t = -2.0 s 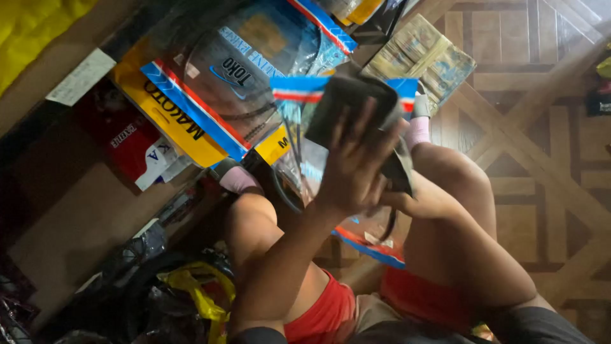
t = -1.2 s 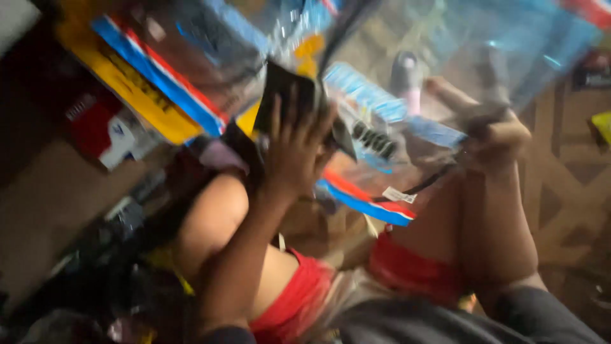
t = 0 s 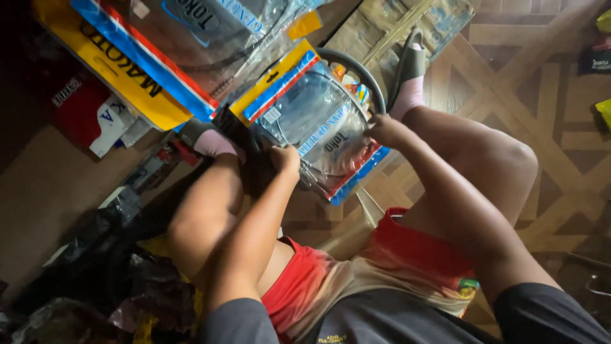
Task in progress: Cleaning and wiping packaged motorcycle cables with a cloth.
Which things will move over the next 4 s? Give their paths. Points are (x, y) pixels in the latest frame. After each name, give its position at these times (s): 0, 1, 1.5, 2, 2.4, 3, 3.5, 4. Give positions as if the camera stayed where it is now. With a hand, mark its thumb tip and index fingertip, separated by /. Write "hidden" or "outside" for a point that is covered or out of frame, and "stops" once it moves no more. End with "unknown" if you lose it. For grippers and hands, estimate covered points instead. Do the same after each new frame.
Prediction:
dark gray cloth: (277, 153) (293, 119) (297, 102) (402, 106) (299, 46) (263, 65) (262, 63) (292, 41)
blue and red Toko cable packet: (320, 132) (332, 165) stops
blue and red Toko cable packet: (196, 24) (232, 15) (277, 7) (378, 100) (400, 121) (354, 148) (347, 143) (370, 136)
left hand: (288, 148)/(285, 148) (288, 120)/(284, 107) (285, 102)/(285, 81) (410, 160)/(440, 138) (347, 111)/(337, 75) (309, 90)/(275, 46) (303, 105)/(286, 64) (311, 62)/(298, 24)
right hand: (369, 139)/(366, 134) (292, 65)/(279, 36) (380, 56)/(384, 38) (420, 152)/(415, 96) (424, 166)/(395, 85) (367, 186)/(330, 139) (365, 180)/(335, 119) (387, 173)/(359, 93)

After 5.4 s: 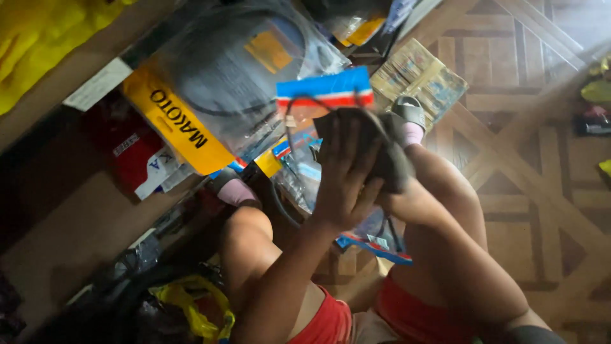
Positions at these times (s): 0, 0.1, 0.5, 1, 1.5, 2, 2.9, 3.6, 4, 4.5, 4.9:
dark gray cloth: (368, 145) (368, 145) (382, 146) (292, 111) (356, 171) (295, 128) (355, 151) (249, 158) (251, 144) (244, 132) (343, 147)
blue and red Toko cable packet: (344, 167) (340, 160) (348, 164) (363, 166) (455, 93) (335, 161) (334, 182) (338, 134) (346, 129) (332, 179) (444, 81)
left hand: (374, 177)/(371, 132) (370, 173)/(370, 134) (386, 185)/(390, 146) (315, 131)/(314, 113) (379, 207)/(369, 164) (330, 157)/(306, 115) (382, 184)/(347, 123) (278, 172)/(262, 149) (280, 153)/(267, 142) (272, 154)/(267, 140) (370, 186)/(356, 144)
right hand: (370, 193)/(360, 168) (379, 192)/(370, 166) (376, 199)/(363, 175) (410, 201)/(371, 152) (483, 146)/(474, 102) (367, 200)/(339, 161) (386, 195)/(363, 208) (404, 146)/(442, 105) (411, 200)/(400, 140) (383, 228)/(357, 186) (454, 156)/(487, 92)

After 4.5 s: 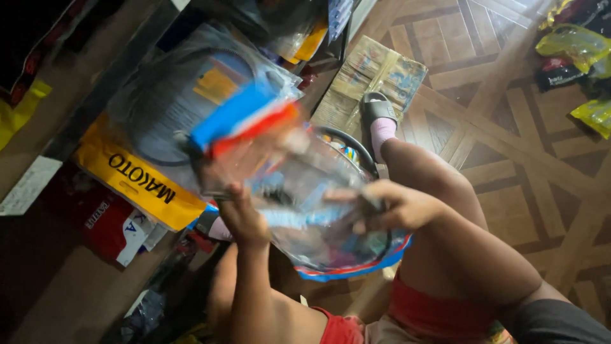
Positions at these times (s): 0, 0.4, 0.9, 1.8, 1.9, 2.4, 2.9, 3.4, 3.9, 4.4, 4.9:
dark gray cloth: (205, 172) (300, 163) (258, 157) (289, 159) (276, 150) (328, 174) (324, 173) (319, 173) (349, 188) (320, 207) (305, 200)
blue and red Toko cable packet: (301, 196) (374, 75) (344, 212) (337, 193) (347, 218) (341, 172) (332, 169) (333, 186) (358, 143) (322, 191) (307, 208)
left hand: (238, 186)/(232, 173) (337, 194)/(312, 157) (295, 188)/(280, 162) (324, 190)/(320, 198) (302, 179)/(286, 148) (348, 215)/(344, 164) (337, 214)/(348, 192) (328, 226)/(338, 190) (358, 221)/(364, 218) (301, 193)/(308, 199) (307, 211)/(310, 213)
right hand: (360, 234)/(323, 199) (405, 145)/(422, 72) (378, 224)/(328, 187) (365, 215)/(328, 174) (365, 225)/(324, 187) (365, 209)/(342, 171) (350, 218)/(341, 198) (343, 229)/(330, 184) (367, 170)/(359, 147) (300, 226)/(302, 215) (278, 185)/(268, 170)

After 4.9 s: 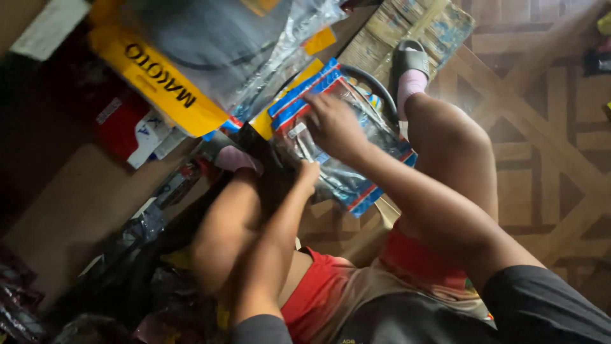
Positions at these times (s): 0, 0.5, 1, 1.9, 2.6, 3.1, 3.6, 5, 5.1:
dark gray cloth: (324, 149) (311, 137) (297, 124) (260, 99) (209, 86) (323, 70) (346, 66) (307, 78) (323, 71)
blue and red Toko cable packet: (342, 148) (377, 105) stops
yellow Makoto cable packet: (210, 33) (210, 33) (233, 18) (342, 10) (396, 74) (381, 82) (336, 137) (323, 154) (323, 154)
left hand: (318, 163)/(320, 165) (327, 151)/(322, 155) (295, 113)/(294, 110) (263, 91)/(266, 78) (229, 90)/(219, 81) (354, 116)/(317, 45) (366, 109)/(334, 55) (312, 92)/(304, 106) (317, 98)/(310, 101)
right hand: (308, 122)/(302, 102) (290, 78)/(272, 60) (289, 74)/(279, 52) (455, 40)/(474, 27) (445, 108)/(441, 54) (434, 145)/(393, 96) (372, 179)/(346, 150) (355, 177)/(330, 156) (356, 179)/(332, 161)

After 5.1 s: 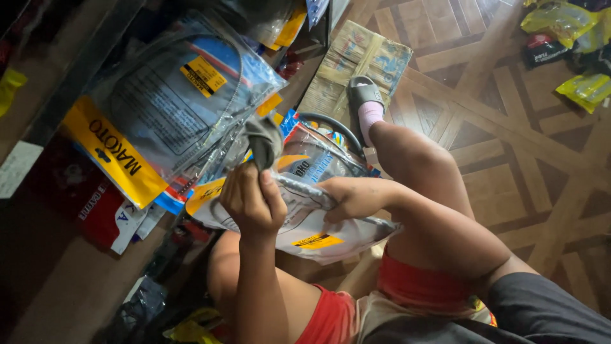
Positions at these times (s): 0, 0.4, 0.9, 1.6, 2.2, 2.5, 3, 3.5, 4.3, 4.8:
dark gray cloth: (264, 143) (285, 153) (188, 163) (198, 175) (193, 191) (305, 230) (229, 184) (221, 174) (313, 155) (333, 164)
yellow Makoto cable packet: (291, 208) (298, 208) (278, 180) (255, 153) (258, 151) (257, 154) (258, 155) (283, 199) (298, 131) (306, 137)
left hand: (265, 168)/(261, 170) (265, 169)/(260, 151) (194, 195)/(185, 177) (225, 185)/(192, 187) (160, 212)/(160, 191) (285, 223)/(280, 215) (220, 173)/(199, 175) (270, 145)/(246, 119) (331, 190)/(326, 152) (353, 203)/(354, 174)
right hand: (328, 224)/(302, 212) (334, 215)/(309, 203) (344, 198)/(319, 178) (348, 200)/(316, 172) (349, 190)/(324, 161) (345, 190)/(325, 170) (342, 194)/(312, 165) (316, 225)/(291, 199) (347, 149)/(316, 122) (358, 127)/(334, 130)

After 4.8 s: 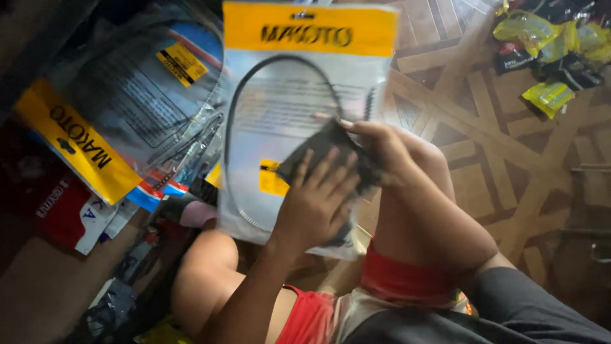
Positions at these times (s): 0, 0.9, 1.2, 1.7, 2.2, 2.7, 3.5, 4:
dark gray cloth: (329, 158) (261, 138) (301, 160) (281, 169) (254, 146) (273, 171) (273, 209) (280, 210)
yellow Makoto cable packet: (301, 129) (286, 147) (291, 114) (324, 97) (318, 140) (354, 105) (292, 184) (285, 174)
left hand: (349, 199)/(351, 169) (291, 170)/(281, 133) (330, 193)/(331, 163) (313, 193)/(301, 159) (275, 164)/(245, 126) (275, 179)/(267, 166) (278, 214)/(277, 212) (281, 203)/(281, 209)
right hand: (356, 120)/(330, 122) (325, 209)/(314, 202) (345, 183)/(327, 151) (380, 152)/(363, 109) (379, 191)/(342, 167) (421, 128)/(389, 118) (340, 171)/(333, 148) (288, 171)/(282, 156)

